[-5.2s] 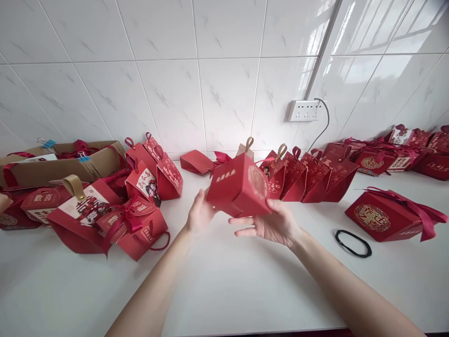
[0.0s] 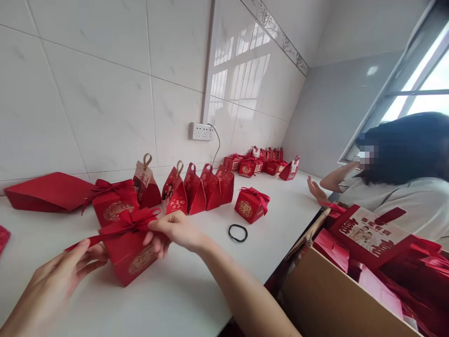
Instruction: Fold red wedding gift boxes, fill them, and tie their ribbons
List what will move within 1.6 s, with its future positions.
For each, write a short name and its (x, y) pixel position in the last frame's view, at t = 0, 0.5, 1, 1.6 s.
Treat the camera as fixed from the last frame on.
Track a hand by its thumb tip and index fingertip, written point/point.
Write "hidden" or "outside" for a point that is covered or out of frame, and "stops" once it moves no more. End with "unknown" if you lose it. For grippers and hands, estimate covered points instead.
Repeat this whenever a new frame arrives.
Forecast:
red square gift box with gold emblem and ribbon: (132, 249) (117, 264) (126, 259) (131, 267)
right hand: (149, 226)/(147, 244) (210, 187)/(211, 198) (141, 232)/(141, 222) (153, 233)/(166, 240)

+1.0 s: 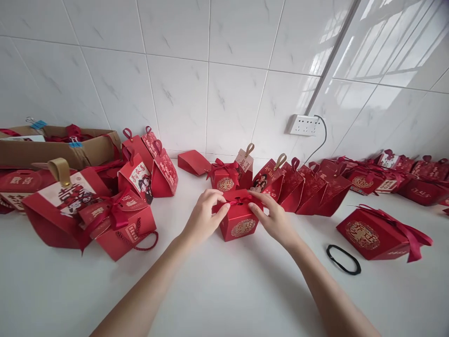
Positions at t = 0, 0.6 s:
red square gift box with gold emblem and ribbon: (239, 217) (246, 225)
left hand: (228, 204)/(227, 206) (229, 208)/(217, 216)
right hand: (251, 202)/(247, 195) (262, 207)/(269, 218)

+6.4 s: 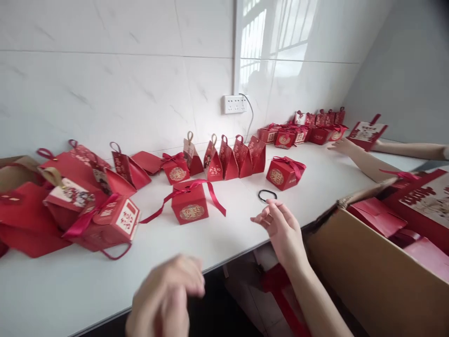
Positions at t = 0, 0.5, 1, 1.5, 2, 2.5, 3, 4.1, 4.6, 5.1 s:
red square gift box with gold emblem and ribbon: (189, 203) (185, 208) (178, 205) (182, 202) (180, 202) (182, 204) (187, 204) (192, 202) (192, 202) (189, 198)
left hand: (180, 285)/(196, 290) (175, 192)/(169, 196) (174, 195)/(163, 208) (177, 195)/(164, 208) (180, 196)/(170, 209) (171, 195)/(163, 208) (177, 181)/(182, 189) (187, 184)/(188, 195) (184, 185)/(185, 192) (182, 182)/(188, 181)
right hand: (272, 205)/(268, 206) (190, 190)/(190, 182) (186, 194)/(199, 196) (195, 185)/(209, 189) (194, 187)/(197, 191) (181, 184)/(179, 186) (185, 188)/(181, 191) (189, 183)/(191, 186) (195, 190)/(194, 191) (191, 182)/(192, 187)

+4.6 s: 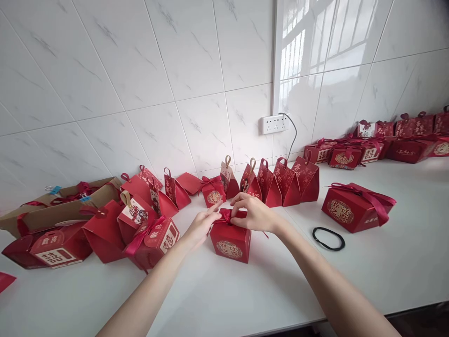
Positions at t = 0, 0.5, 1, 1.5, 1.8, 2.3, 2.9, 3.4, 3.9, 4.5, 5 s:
red square gift box with gold emblem and ribbon: (232, 237) (229, 231) (224, 233) (225, 232) (226, 232) (229, 233) (226, 236) (220, 238) (222, 233) (223, 237) (227, 236)
left hand: (223, 213)/(223, 221) (221, 209)/(227, 207) (216, 212)/(218, 223) (207, 216)/(212, 226) (206, 219)/(208, 230) (207, 220)/(210, 226) (211, 222)/(213, 219) (211, 215)/(211, 226) (208, 215)/(206, 224) (214, 223)/(228, 223) (224, 224)/(229, 218)
right hand: (234, 220)/(232, 221) (230, 210)/(230, 214) (225, 211)/(226, 216) (231, 216)/(232, 225) (237, 213)/(233, 218) (243, 216)/(248, 221) (215, 209)/(216, 218) (211, 230)/(212, 231) (211, 232)/(211, 235) (232, 228)/(227, 226) (234, 210)/(238, 214)

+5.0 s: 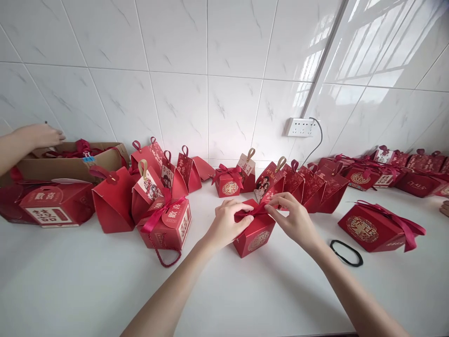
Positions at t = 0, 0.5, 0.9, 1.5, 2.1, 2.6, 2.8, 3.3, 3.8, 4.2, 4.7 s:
red square gift box with gold emblem and ribbon: (253, 230) (254, 233) (253, 232) (253, 233) (253, 232) (252, 231) (252, 231) (251, 229) (251, 228) (252, 227) (249, 222)
left hand: (252, 217)/(255, 211) (254, 218)/(258, 208) (255, 218)/(259, 211) (255, 216)/(259, 213) (254, 218)/(258, 212) (244, 203)/(240, 196) (240, 203)/(232, 211) (239, 208)/(226, 220) (232, 210)/(222, 218) (234, 206)/(227, 212) (233, 207)/(216, 219)
right hand: (266, 204)/(266, 210) (257, 200)/(259, 207) (269, 208)/(275, 221) (275, 230)/(274, 229) (254, 198)/(261, 208) (255, 204)/(266, 213) (257, 203)/(267, 214) (259, 203)/(266, 213) (262, 204)/(272, 209) (266, 229)/(258, 193) (254, 230)/(253, 193)

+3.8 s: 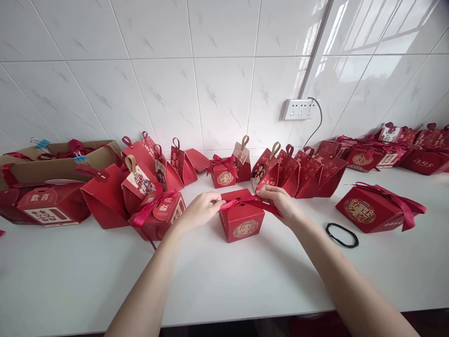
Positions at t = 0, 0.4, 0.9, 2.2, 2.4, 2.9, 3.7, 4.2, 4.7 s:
red square gift box with gold emblem and ribbon: (241, 217) (241, 216) (240, 211) (239, 202) (239, 199) (236, 202) (239, 209) stops
left hand: (222, 201)/(211, 209) (223, 197)/(217, 203) (223, 198)/(206, 210) (232, 220)/(217, 228) (220, 195)/(211, 210) (224, 195)/(218, 204) (226, 193)/(222, 202) (223, 191)/(224, 202) (222, 191)/(225, 191)
right hand: (253, 192)/(263, 196) (255, 218)/(249, 181) (245, 218)/(243, 182) (240, 216)/(243, 182) (243, 214)/(243, 183) (246, 205)/(246, 183) (255, 191)/(251, 190) (256, 183)/(258, 187) (228, 214)/(219, 210)

